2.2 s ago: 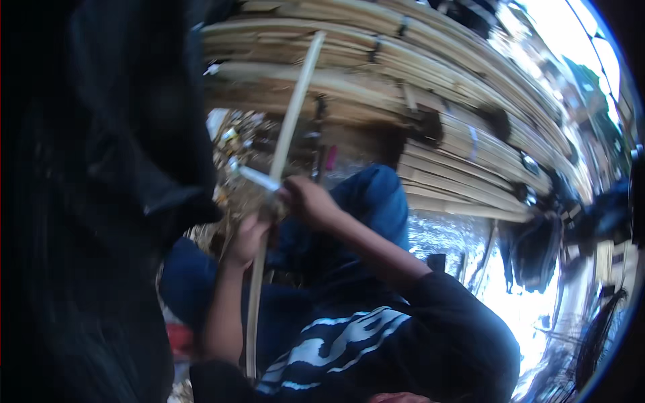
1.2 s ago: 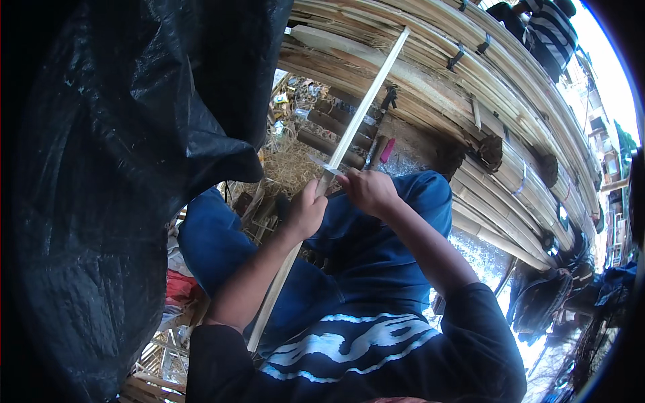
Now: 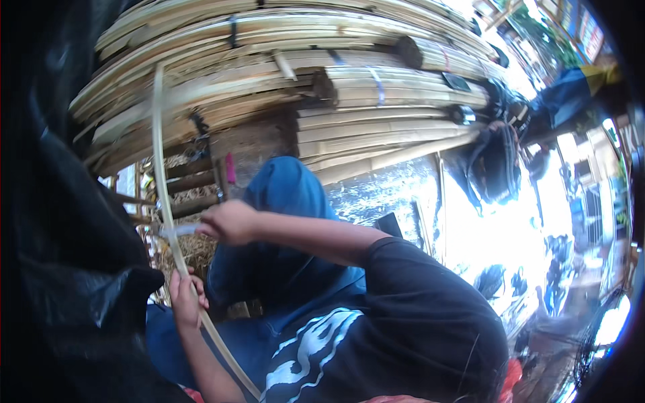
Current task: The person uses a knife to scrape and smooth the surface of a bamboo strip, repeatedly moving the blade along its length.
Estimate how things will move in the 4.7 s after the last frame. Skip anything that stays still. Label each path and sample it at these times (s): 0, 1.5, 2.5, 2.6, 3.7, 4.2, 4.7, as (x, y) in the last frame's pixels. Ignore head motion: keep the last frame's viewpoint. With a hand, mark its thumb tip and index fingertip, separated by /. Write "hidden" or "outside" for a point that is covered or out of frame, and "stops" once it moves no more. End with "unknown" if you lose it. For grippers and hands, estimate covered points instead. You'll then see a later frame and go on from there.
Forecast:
long pale bamboo strip: (171, 234) (166, 152) (165, 164) (167, 170) (194, 263) (169, 269) (175, 270)
small knife with pink handle: (187, 230) (231, 152) (231, 152) (238, 149) (184, 249) (233, 172) (177, 255)
left hand: (188, 276)/(190, 269) (227, 223)/(231, 225) (218, 238)/(222, 238) (212, 243)/(216, 242) (201, 278)/(205, 272) (183, 289)/(186, 282) (185, 282)/(186, 274)
right hand: (202, 232)/(212, 225) (246, 163)/(254, 161) (244, 164)/(253, 161) (251, 162)/(259, 159) (192, 254)/(205, 245) (252, 179)/(256, 177) (186, 255)/(200, 247)

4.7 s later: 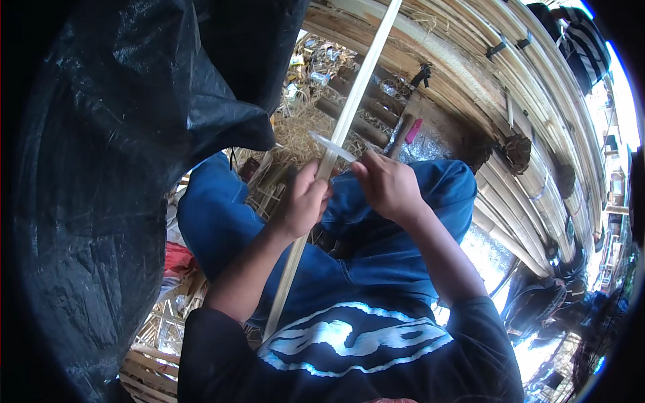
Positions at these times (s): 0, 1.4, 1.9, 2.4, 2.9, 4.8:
long pale bamboo strip: (328, 163) (339, 163) (364, 141) (399, 125) (376, 136) (370, 161)
small knife with pink handle: (343, 153) (390, 135) (378, 123) (474, 157) (425, 100) (415, 116)
left hand: (327, 181)/(336, 176) (332, 190)/(343, 183) (339, 200)/(349, 193) (360, 187)/(366, 180) (357, 199)/(345, 165) (344, 175)/(349, 182)
right hand: (357, 163)/(371, 168) (396, 147)/(403, 154) (392, 139)/(404, 144) (469, 164)/(461, 172) (407, 109)/(400, 108) (398, 123)/(395, 126)

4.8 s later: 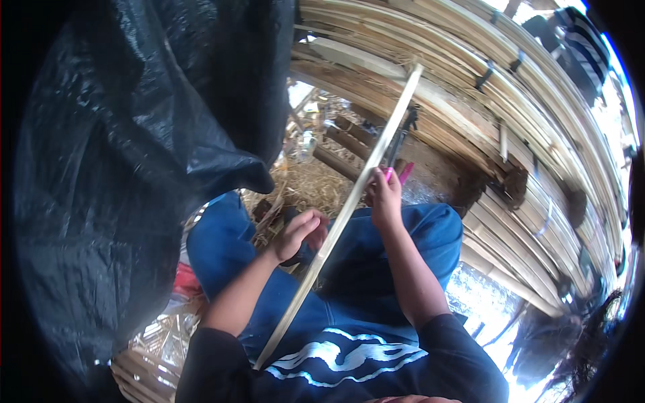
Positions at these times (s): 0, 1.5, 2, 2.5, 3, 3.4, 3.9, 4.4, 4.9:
long pale bamboo strip: (349, 205) (311, 200) (308, 205) (308, 205) (318, 169) (328, 177) (342, 174) stops
small knife with pink handle: (393, 159) (334, 173) (335, 173) (332, 172) (306, 181) (318, 175) (328, 166) (325, 164) (322, 160)
left hand: (316, 217)/(323, 224) (301, 208)/(311, 210) (294, 200)/(297, 207) (294, 212)/(296, 213) (291, 210)/(292, 212) (292, 212)/(297, 212) (259, 180)/(265, 177) (288, 226)/(300, 217) (297, 239)/(303, 236)
right hand: (376, 167)/(374, 170) (338, 184)/(346, 195) (338, 182)/(346, 194) (336, 182)/(344, 193) (301, 200)/(306, 195) (317, 197)/(319, 191) (332, 189)/(333, 187) (340, 181)/(341, 179) (337, 172)/(339, 171)

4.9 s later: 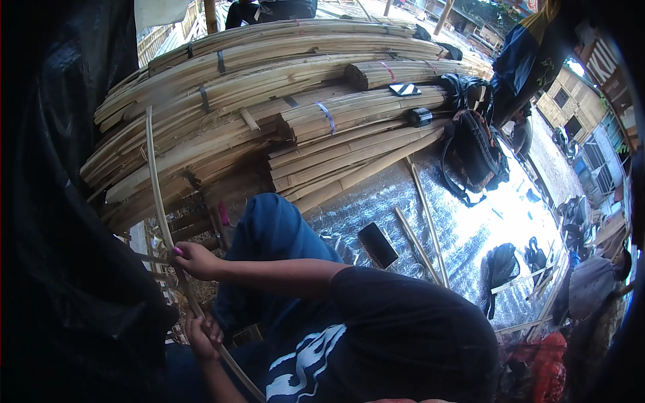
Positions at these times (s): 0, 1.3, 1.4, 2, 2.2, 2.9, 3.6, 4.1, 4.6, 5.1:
long pale bamboo strip: (174, 258) (188, 268) (188, 269) (187, 267) (187, 269) (188, 266) (186, 266) (186, 265) (188, 267) (190, 269)
small knife with pink handle: (161, 261) (197, 279) (197, 281) (195, 277) (193, 279) (194, 277) stops
left hand: (199, 317)/(200, 312) (210, 310)/(211, 302) stops
right hand: (174, 258)/(176, 257) (205, 280)/(208, 272) (205, 278)/(209, 271) (205, 279)/(210, 272) (205, 279)/(210, 274) (202, 273)/(209, 269) stops

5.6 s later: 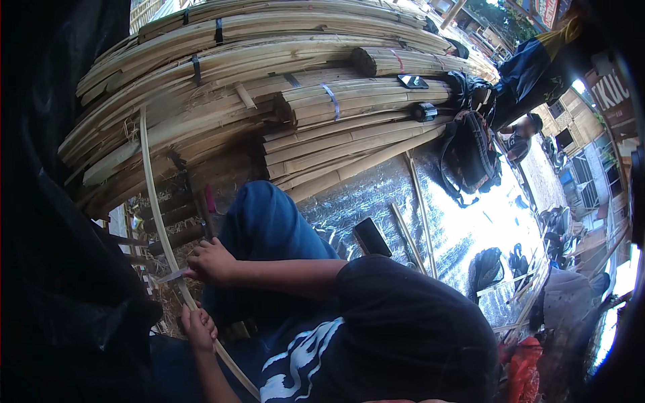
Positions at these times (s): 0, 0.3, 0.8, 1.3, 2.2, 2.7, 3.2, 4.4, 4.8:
long pale bamboo strip: (172, 262) (171, 259) (170, 257) (170, 258) (190, 272) (189, 270) (182, 257) (180, 257) (174, 256)
small knife with pink handle: (177, 275) (170, 258) (170, 249) (169, 235) (172, 195) (168, 187) (164, 170) (162, 186) (156, 188)
left hand: (197, 309)/(197, 305) (197, 309)/(197, 304) (196, 309)/(197, 305) (196, 309)/(198, 304) (211, 301)/(210, 297) (213, 303)/(214, 301) (210, 300)/(212, 298) (211, 304)/(213, 305) (208, 310)/(210, 309)
right hand: (187, 274)/(196, 266) (185, 267)/(195, 260) (183, 253)/(193, 248) (179, 238)/(190, 237) (182, 210)/(196, 208) (174, 190)/(189, 190) (171, 175)/(186, 176) (165, 182)/(183, 183) (159, 190)/(180, 190)

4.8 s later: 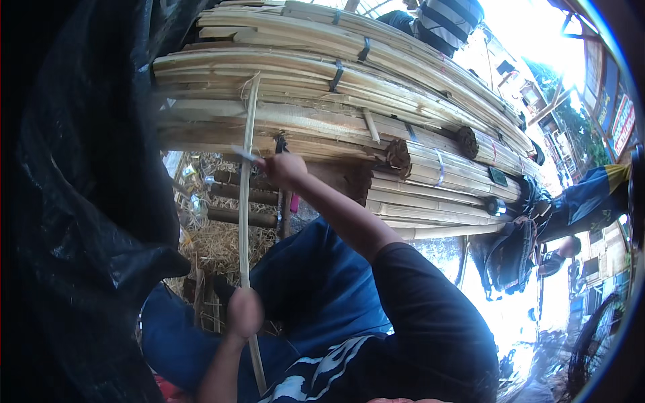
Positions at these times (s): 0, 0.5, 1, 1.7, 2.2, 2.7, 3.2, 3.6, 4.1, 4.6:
long pale bamboo strip: (244, 232) (243, 243) (245, 253) (258, 254) (261, 251) (262, 232) (264, 235) stops
small knife with pink handle: (254, 159) (245, 166) (265, 134) (278, 118) (283, 120) (281, 122) (284, 127) (284, 128) (279, 134) (287, 123)
left hand: (251, 297)/(254, 297) (245, 295)/(252, 300) (256, 304)/(258, 304) (267, 318)/(269, 317) (269, 321)/(270, 319) (267, 326)/(269, 324) (267, 328)/(269, 327) (265, 329)/(268, 328) (261, 317)/(269, 315) (264, 308)/(269, 318)
right hand: (258, 163)/(275, 175) (254, 170)/(267, 172) (270, 138)/(286, 148) (280, 122)/(298, 132) (287, 125)/(304, 132) (287, 127)/(304, 133) (289, 128)/(306, 139) (288, 127)/(302, 140) (286, 141)/(299, 149) (290, 124)/(306, 137)

